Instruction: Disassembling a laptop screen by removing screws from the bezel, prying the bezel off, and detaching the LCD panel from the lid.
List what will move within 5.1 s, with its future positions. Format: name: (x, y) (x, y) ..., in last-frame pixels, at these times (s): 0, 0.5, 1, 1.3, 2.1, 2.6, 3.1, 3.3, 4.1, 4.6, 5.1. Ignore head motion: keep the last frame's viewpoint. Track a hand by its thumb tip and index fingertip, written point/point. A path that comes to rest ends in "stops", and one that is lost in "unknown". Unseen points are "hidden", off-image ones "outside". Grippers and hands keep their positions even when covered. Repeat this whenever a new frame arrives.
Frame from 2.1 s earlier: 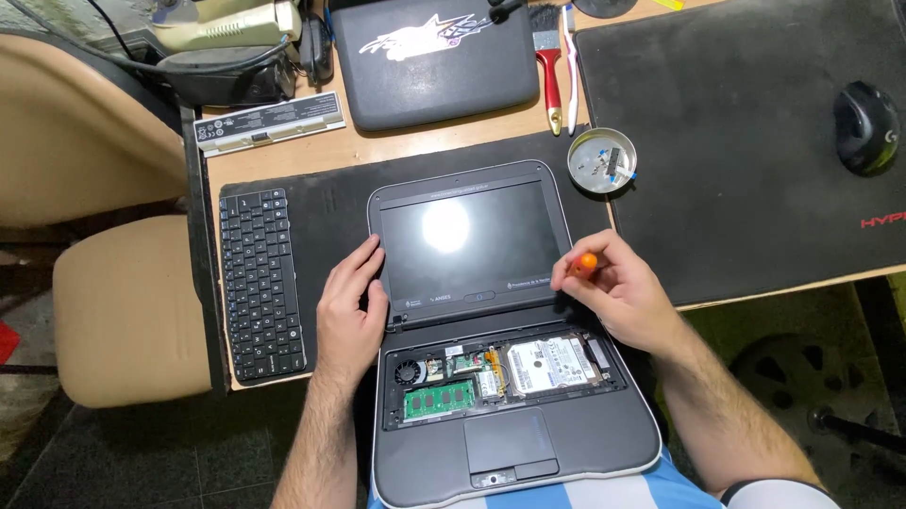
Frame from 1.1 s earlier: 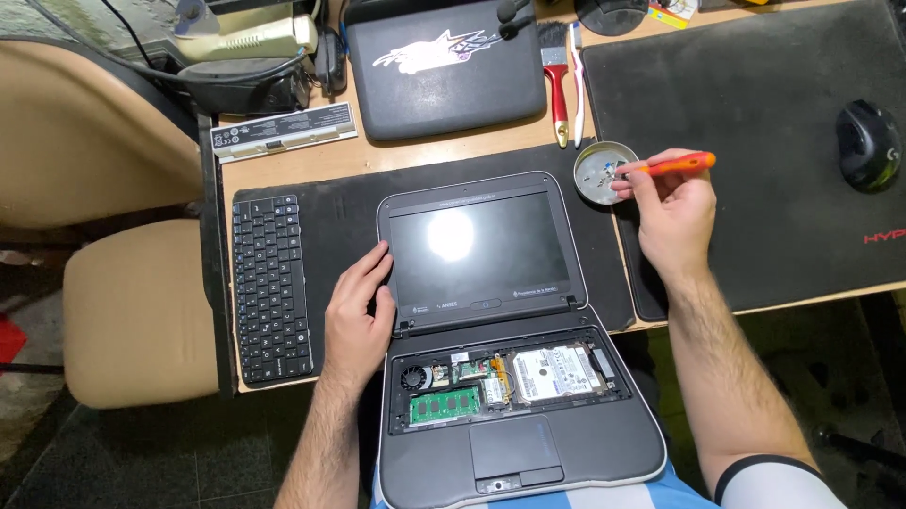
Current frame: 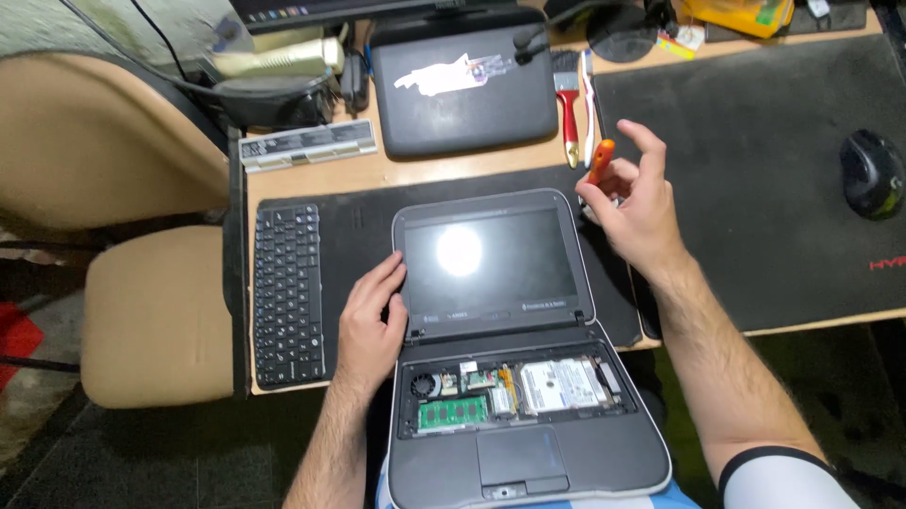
orange and red screwdriver: (597, 165) (578, 160) (578, 165) (578, 162) (570, 173) stops
right hand: (582, 190)/(622, 129) (564, 171)/(588, 136) (562, 172)/(587, 142) (557, 166)/(588, 140) (557, 168)/(560, 156) (567, 150)/(571, 145) (579, 143)/(565, 148) (584, 141)/(572, 137) (588, 141)/(567, 133) (566, 158)/(570, 147) (561, 162)/(566, 147)

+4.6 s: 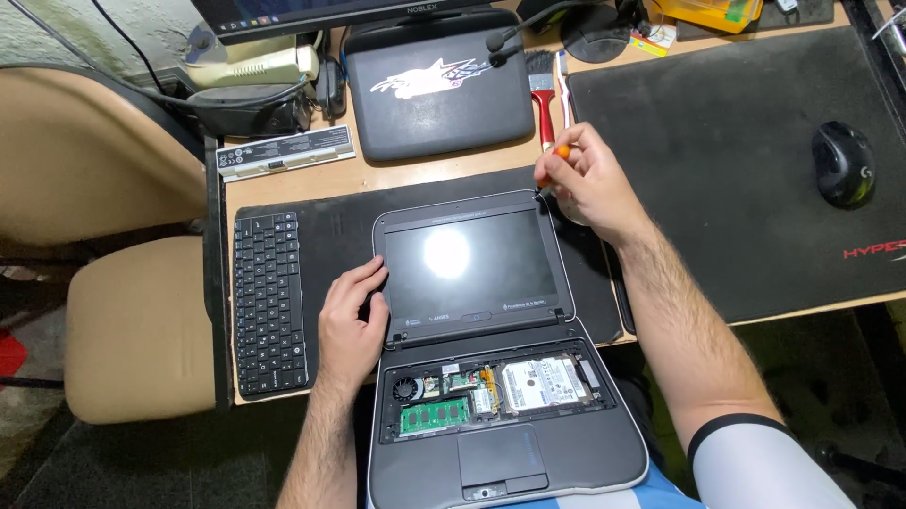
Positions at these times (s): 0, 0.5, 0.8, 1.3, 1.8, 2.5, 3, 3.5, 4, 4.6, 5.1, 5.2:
orange and red screwdriver: (552, 165) (546, 165) (548, 165) (580, 155) (629, 152) (394, 184) (384, 174) (373, 183) (388, 167) (618, 266) (623, 303) (622, 303)
open gray laptop with exposed internals: (486, 342) (485, 342) (484, 342) (485, 342) (486, 342) (485, 343) (481, 341) (482, 342) (487, 343) (487, 345) (496, 381) (497, 383)
left hand: (376, 295)/(389, 269) (376, 295)/(388, 269) (377, 294)/(387, 270) (378, 295)/(389, 269) (378, 294)/(387, 270) (381, 290)/(387, 266) (381, 291)/(387, 267) (382, 291)/(386, 266) (385, 300)/(375, 277) (384, 311)/(381, 288) (393, 342)/(385, 319) (395, 349)/(384, 320)
right hand: (544, 157)/(548, 146) (539, 161)/(544, 146) (529, 184)/(540, 148) (578, 148)/(578, 135) (605, 159)/(609, 155) (392, 206)/(389, 164) (379, 198)/(377, 134) (371, 206)/(359, 155) (382, 191)/(380, 130) (615, 274)/(596, 289) (618, 308)/(600, 330) (617, 308)/(603, 333)

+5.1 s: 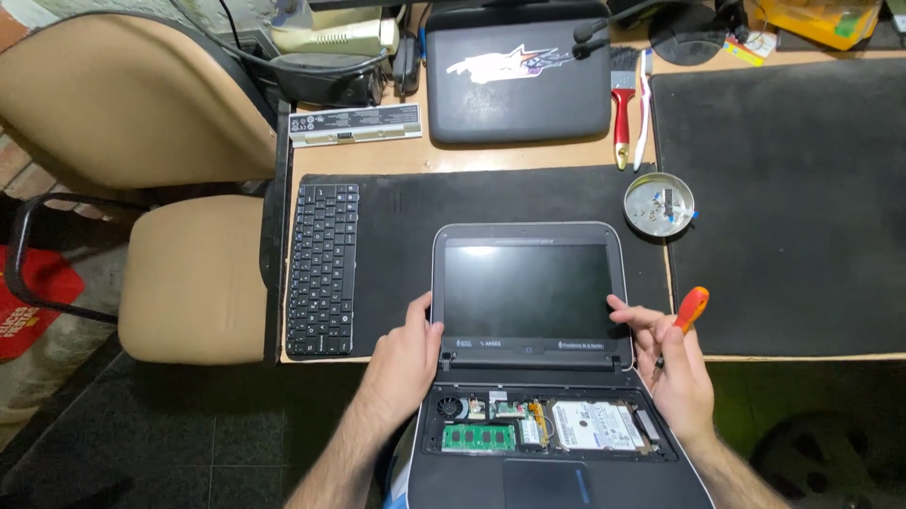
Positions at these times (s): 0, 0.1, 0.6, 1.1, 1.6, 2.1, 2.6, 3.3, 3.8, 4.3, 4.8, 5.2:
orange and red screwdriver: (682, 320) (681, 320) (577, 257) (458, 197) (453, 204) (426, 225) (434, 215) stops
left hand: (436, 324)/(429, 300) (437, 332)/(428, 301) (434, 288)/(434, 259) (436, 271)/(440, 252) stops
right hand: (677, 325)/(652, 345) (675, 324)/(654, 348) (557, 273)/(557, 270) (446, 213)/(451, 165) (441, 220)/(447, 175) (430, 224)/(396, 215) (439, 196)/(411, 191) (439, 193)/(412, 198) (435, 201)/(426, 191) (432, 204)/(432, 204) (434, 203)/(420, 210) (433, 203)/(418, 207)

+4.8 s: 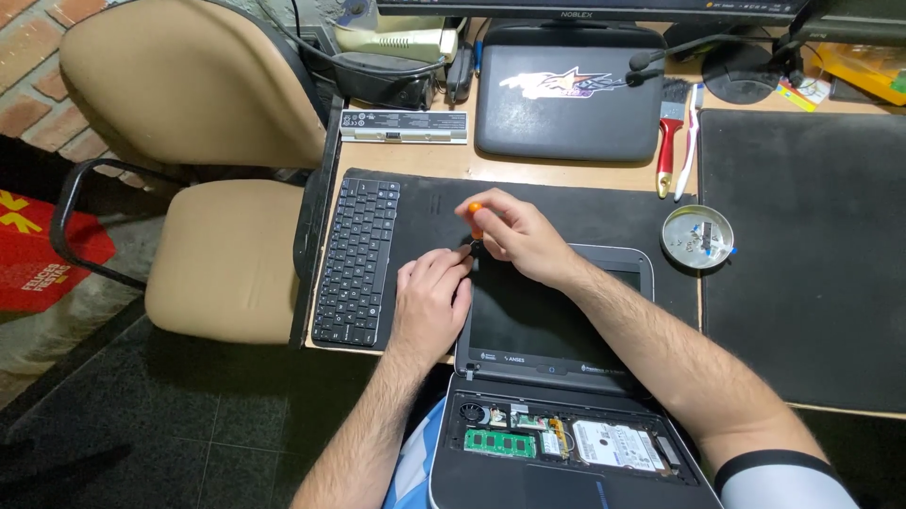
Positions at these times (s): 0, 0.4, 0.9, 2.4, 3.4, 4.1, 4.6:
orange and red screwdriver: (476, 222) (476, 221) (501, 208) (493, 346) (474, 381) (475, 367) (481, 366)
right hand: (477, 212)/(462, 216) (476, 211)/(461, 214) (491, 210)/(480, 197) (488, 360)/(478, 326) (476, 391)/(456, 382) (474, 363)/(457, 368) (467, 387)/(468, 366)

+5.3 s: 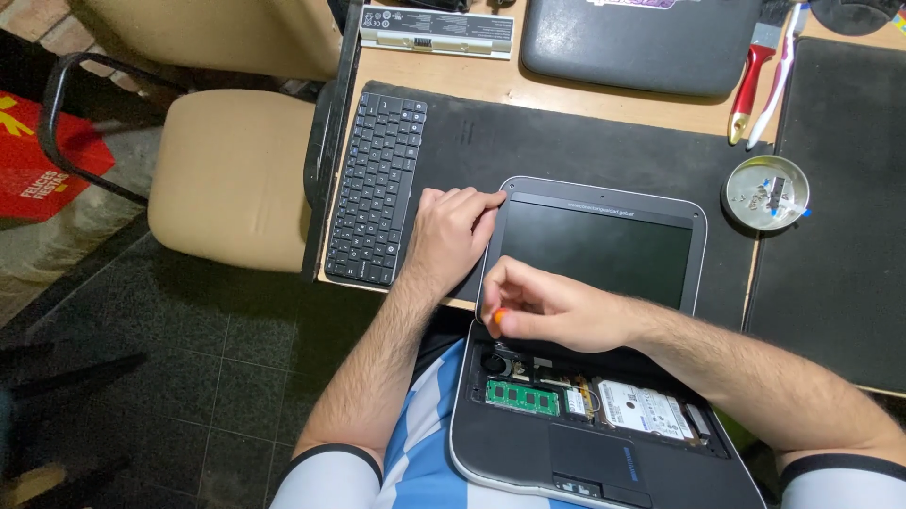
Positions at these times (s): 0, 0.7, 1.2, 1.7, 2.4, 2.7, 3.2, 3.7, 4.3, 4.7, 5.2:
orange and red screwdriver: (500, 318) (494, 310) (500, 289) (570, 260) (858, 198) (900, 204) (818, 197) (860, 202) (770, 216) (772, 207) (769, 205)
round metal screw dish: (766, 192) (766, 192) (766, 192) (766, 192) (766, 192) (766, 192) (784, 186) (833, 178) stops
left hand: (492, 208)/(502, 201) (492, 208)/(502, 201) (492, 209)/(502, 203) (493, 209)/(505, 203) (489, 207)/(500, 203) (488, 207)/(499, 203) (494, 201)/(505, 182) (495, 200)/(508, 182) (530, 185)/(560, 178) (558, 181)/(576, 183) (541, 184)/(563, 181)
right hand: (492, 323)/(482, 314) (496, 302)/(487, 319) (508, 284)/(473, 292) (576, 253)/(543, 255) (839, 187)/(832, 194) (888, 189)/(870, 194) (742, 213)/(809, 205) (805, 193)/(835, 216) (734, 215)/(784, 196) (735, 204)/(801, 184) (729, 200)/(793, 186)

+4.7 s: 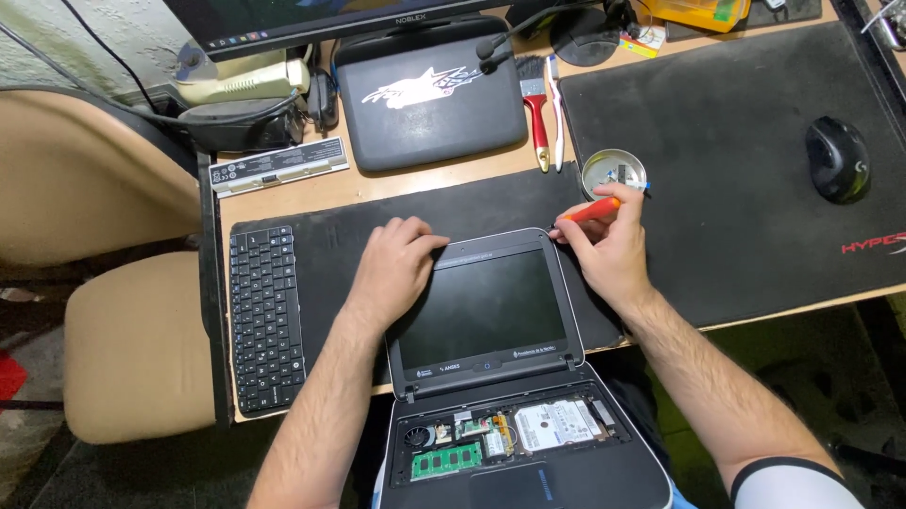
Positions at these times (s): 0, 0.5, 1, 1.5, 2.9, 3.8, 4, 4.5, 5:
orange and red screwdriver: (587, 213) (585, 213) (586, 212) (559, 221) (581, 193) (571, 196) (579, 190) (473, 201) (375, 222)
left hand: (427, 251)/(442, 248) (411, 261)/(429, 251) (374, 287)/(386, 272) (374, 295)/(384, 276) (375, 295)/(385, 277) stops
right hand: (563, 221)/(597, 190) (557, 219)/(593, 193) (558, 219)/(595, 190) (545, 226)/(558, 196) (555, 216)/(588, 153) (552, 229)/(574, 162) (557, 218)/(584, 153) (459, 236)/(462, 152) (374, 256)/(347, 180)

